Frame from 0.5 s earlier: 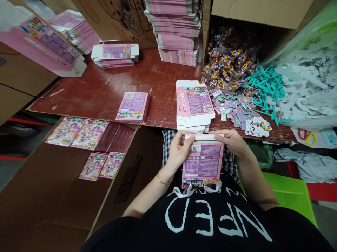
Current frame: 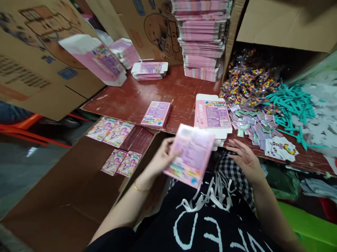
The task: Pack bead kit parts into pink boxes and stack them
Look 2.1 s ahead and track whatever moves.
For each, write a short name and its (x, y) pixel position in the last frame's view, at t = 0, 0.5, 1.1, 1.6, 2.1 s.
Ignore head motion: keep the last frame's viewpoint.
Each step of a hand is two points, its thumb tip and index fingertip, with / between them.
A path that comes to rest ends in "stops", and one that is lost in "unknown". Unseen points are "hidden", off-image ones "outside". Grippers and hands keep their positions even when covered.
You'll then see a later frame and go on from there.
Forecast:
pink bead kit box: (190, 155) (151, 107) stops
pink bead kit box: (213, 115) (213, 115) (210, 118) (217, 143) (219, 169)
left hand: (181, 148)/(176, 139) (150, 104)/(141, 100) (174, 116)/(150, 98) (214, 143)/(215, 143) (219, 147)/(213, 151)
right hand: (232, 155)/(233, 139) (225, 141)/(222, 139) (207, 108)/(211, 102) (229, 122)/(231, 120) (233, 151)/(234, 155)

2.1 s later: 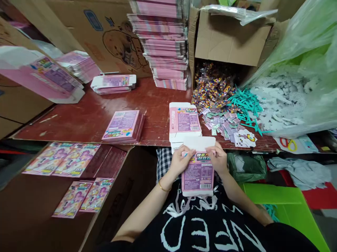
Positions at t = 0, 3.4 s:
pink bead kit box: (198, 169) (203, 160)
left hand: (194, 149)/(191, 155) (183, 162)/(186, 158)
right hand: (207, 150)/(209, 153) (203, 192)/(199, 179)

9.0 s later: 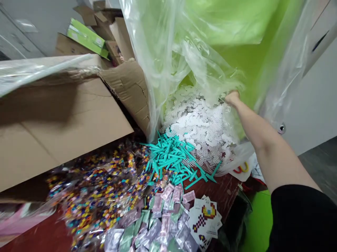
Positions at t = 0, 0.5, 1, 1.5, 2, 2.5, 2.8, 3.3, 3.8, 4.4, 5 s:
large clear plastic bag of white pegboards: hidden hidden (209, 115) (209, 136) (226, 146) stops

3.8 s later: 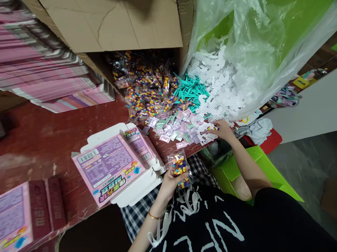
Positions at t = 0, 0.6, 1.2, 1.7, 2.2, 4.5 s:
bag of colorful beads: (180, 169) (184, 172) (186, 172) (185, 171) (183, 172) (181, 160)
pixel pattern card: hidden hidden hidden hidden (207, 131) (179, 145)
white plastic pegboard: hidden hidden hidden hidden (227, 121) (178, 163)
left hand: (188, 174)/(184, 166) (188, 170)/(186, 163) (190, 171)/(187, 164) (189, 170)/(186, 164) (188, 170)/(186, 164) (172, 147)/(169, 142)
right hand: (209, 130)/(213, 124) (235, 141)/(238, 132) (227, 142)/(227, 132) (229, 137)/(228, 138) (224, 123)/(225, 126) (175, 90)/(178, 88)

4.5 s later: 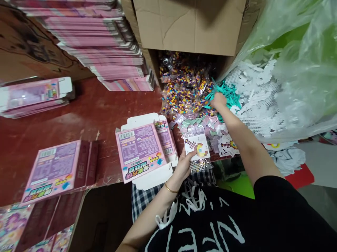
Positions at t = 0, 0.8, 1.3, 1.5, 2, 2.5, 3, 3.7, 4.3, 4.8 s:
pink bead kit box: (140, 150) (139, 152) (147, 149) (148, 150) (156, 200) (170, 230) (171, 226) (43, 173) (39, 170) (39, 170)
pink bead kit box: (165, 139) (165, 139) (165, 139) (165, 139) (165, 139) (165, 139) (165, 139) (156, 145) (154, 196) (168, 218)
bag of colorful beads: (200, 165) (164, 146) hidden hidden hidden hidden hidden hidden hidden hidden
pixel pattern card: (197, 147) (171, 127) hidden hidden hidden hidden hidden hidden hidden hidden
teal plastic tool: (215, 98) (164, 128) hidden hidden hidden hidden hidden hidden hidden hidden
left hand: (197, 150)/(193, 143) (160, 170)/(129, 152) (145, 164)/(117, 153) (145, 164)/(116, 155) (126, 197)/(116, 176) (147, 207)/(147, 196) (164, 219)/(153, 203) (26, 158)/(0, 157) (140, 193)/(147, 184) (153, 194)/(145, 192)
right hand: (210, 94)/(213, 93) (156, 127)/(160, 115) (126, 130)/(137, 130) (137, 124)/(146, 129) (152, 189)/(155, 158) (166, 199)/(170, 190) (172, 217)/(164, 202) (147, 145)/(147, 129) (136, 173)/(143, 159) (170, 189)/(174, 176)

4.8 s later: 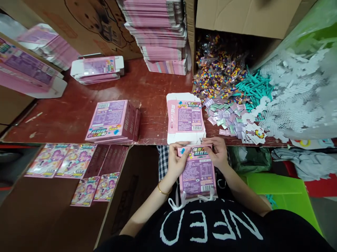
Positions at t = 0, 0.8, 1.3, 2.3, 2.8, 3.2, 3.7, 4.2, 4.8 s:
pink bead kit box: (197, 172) (186, 146) (197, 156) (185, 120) stops
bag of colorful beads: hidden hidden hidden (207, 68) (226, 139) (224, 140) (225, 138) (226, 130) (226, 140)
pixel pattern card: hidden hidden (256, 130) (256, 130) (256, 130) (257, 128) (275, 115) (254, 110) (229, 117)
white plastic pegboard: hidden hidden hidden hidden hidden hidden (287, 122) (249, 137) (230, 142)
left hand: (190, 148)/(182, 147) (156, 134)/(158, 139) (200, 157)/(188, 140) (185, 116)/(162, 96) (230, 149)/(224, 144) (227, 148)/(224, 143) (228, 144)/(224, 141) (227, 125)/(222, 123) (230, 126)/(226, 122)
right hand: (205, 146)/(206, 140) (222, 166)/(215, 145) (214, 116)/(217, 115) (212, 69)/(209, 64) (248, 127)/(256, 122) (259, 122)/(260, 124) (280, 115)/(286, 108) (252, 113)/(255, 106) (260, 75)/(258, 75)

